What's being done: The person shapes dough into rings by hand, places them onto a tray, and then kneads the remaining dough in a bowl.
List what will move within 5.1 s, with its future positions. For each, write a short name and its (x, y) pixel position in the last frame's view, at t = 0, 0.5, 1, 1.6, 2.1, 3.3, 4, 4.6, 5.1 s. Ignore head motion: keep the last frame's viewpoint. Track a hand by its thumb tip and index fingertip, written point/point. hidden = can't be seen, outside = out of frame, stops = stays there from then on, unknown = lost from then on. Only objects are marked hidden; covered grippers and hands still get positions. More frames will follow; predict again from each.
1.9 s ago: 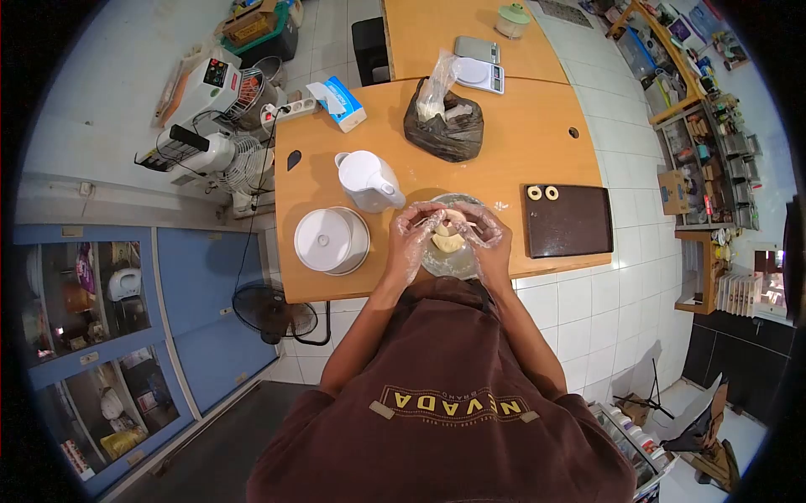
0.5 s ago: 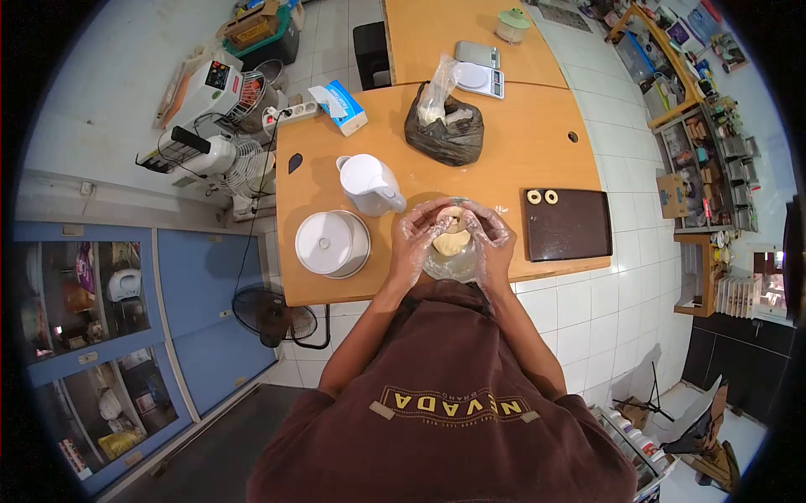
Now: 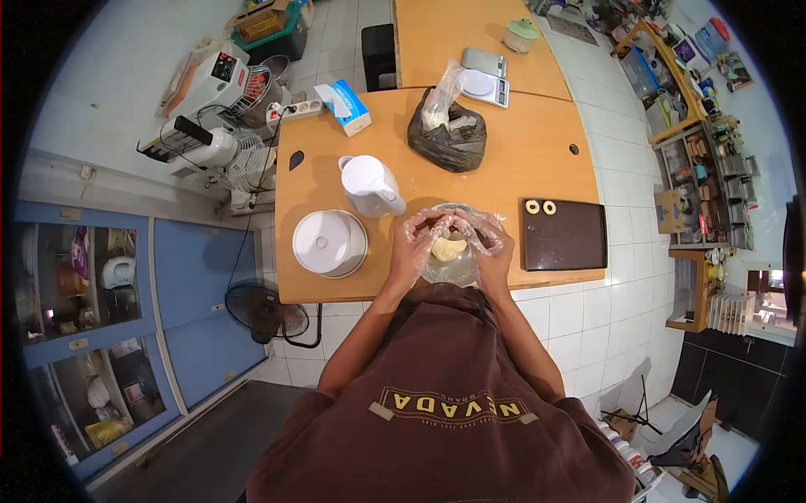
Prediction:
pale dough ring: (452, 228) (449, 230) (451, 232) (447, 235) (447, 232) (499, 233) (553, 230) (690, 139) (678, 172)
left hand: (448, 224)/(452, 215) (446, 227)/(449, 215) (444, 229)/(448, 217) (449, 236)/(449, 213) (440, 233)/(444, 213) (492, 239)/(494, 224) (550, 231)/(549, 216) (688, 142)/(683, 117) (677, 168)/(674, 150)
right hand: (458, 229)/(458, 213) (459, 231)/(460, 220) (460, 236)/(458, 224) (450, 238)/(455, 217) (450, 238)/(451, 222) (505, 238)/(504, 221) (567, 223)/(563, 217) (698, 148)/(698, 132) (684, 174)/(683, 159)

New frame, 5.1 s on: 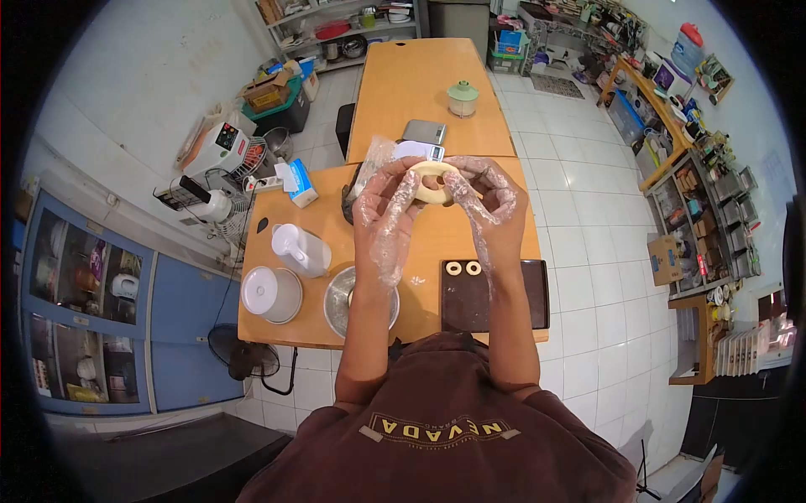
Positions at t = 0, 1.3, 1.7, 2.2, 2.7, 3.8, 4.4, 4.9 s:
pale dough ring: (433, 182) (436, 274) (426, 282) (431, 293) (434, 283) (429, 281) stops
left hand: (412, 177)/(417, 159) (419, 272)/(424, 261) (417, 275)/(421, 269) (412, 282)/(416, 276) (429, 278)/(430, 269) (416, 268)/(417, 264) (418, 269)/(416, 269) (426, 279)/(423, 263)
right hand: (445, 181)/(450, 164) (446, 271)/(446, 257) (436, 281)/(434, 268) (445, 283)/(439, 279) (444, 278)/(444, 273) (444, 273)/(437, 269) (438, 280)/(438, 269) (436, 280)/(438, 267)

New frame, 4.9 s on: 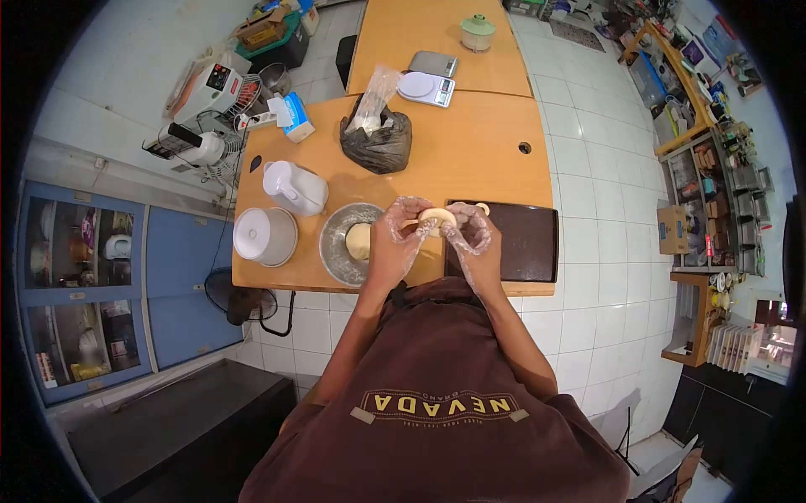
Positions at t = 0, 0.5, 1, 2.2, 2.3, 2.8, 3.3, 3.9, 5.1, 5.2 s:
right hand: (444, 226)/(447, 211) (439, 228)/(442, 214) (440, 225)/(443, 220) (440, 225)/(441, 224) (441, 224)/(441, 223) (440, 226)/(442, 223) (434, 229)/(437, 228) (434, 227)/(434, 225) (442, 229)/(442, 205) (442, 231)/(442, 207)

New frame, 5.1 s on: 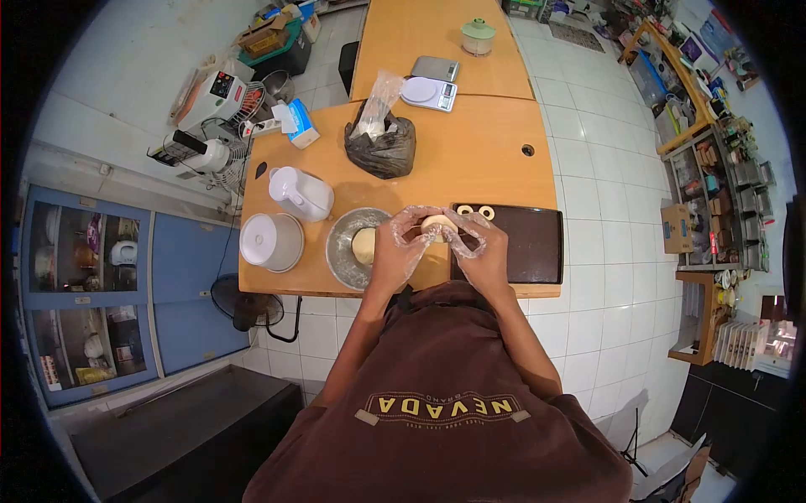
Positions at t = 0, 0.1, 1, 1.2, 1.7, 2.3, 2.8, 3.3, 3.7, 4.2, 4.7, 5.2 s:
right hand: (448, 231)/(447, 207) (448, 233)/(448, 209) (448, 234)/(450, 222) (448, 236)/(450, 226) (445, 238)/(450, 229) (448, 236)/(453, 226) (447, 240)/(452, 229) (446, 242)/(450, 230) (445, 237)/(449, 227) (443, 237)/(449, 225) (445, 228)/(452, 216) (460, 218)/(454, 207)

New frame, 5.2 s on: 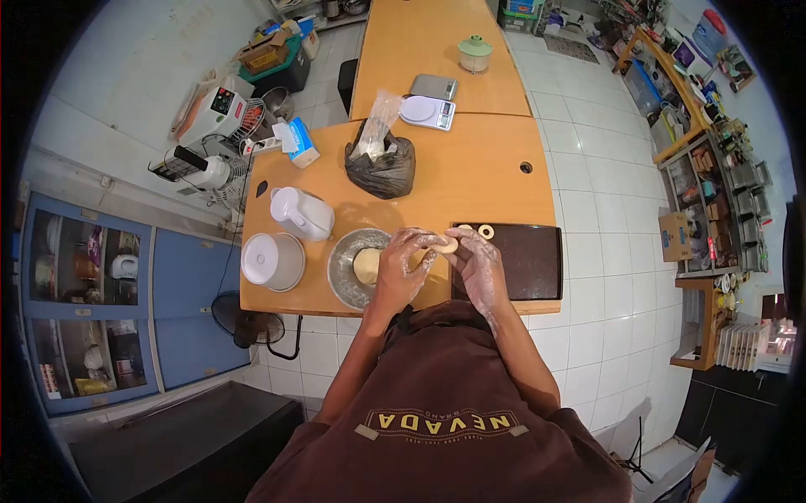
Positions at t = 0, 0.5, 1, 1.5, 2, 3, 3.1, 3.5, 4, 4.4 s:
left hand: (429, 255)/(438, 241) (432, 251)/(427, 228) (433, 250)/(433, 233) (427, 249)/(428, 234) (422, 242)/(423, 233) (425, 246)/(427, 239) (430, 246)/(431, 239) stops
right hand: (461, 241)/(455, 231) (455, 246)/(459, 228) (447, 250)/(449, 237) (445, 254)/(446, 237) (449, 248)/(446, 235) (443, 248)/(442, 238) (443, 247)/(441, 237) (449, 244)/(448, 234) (443, 246)/(442, 236) (450, 244)/(449, 234)

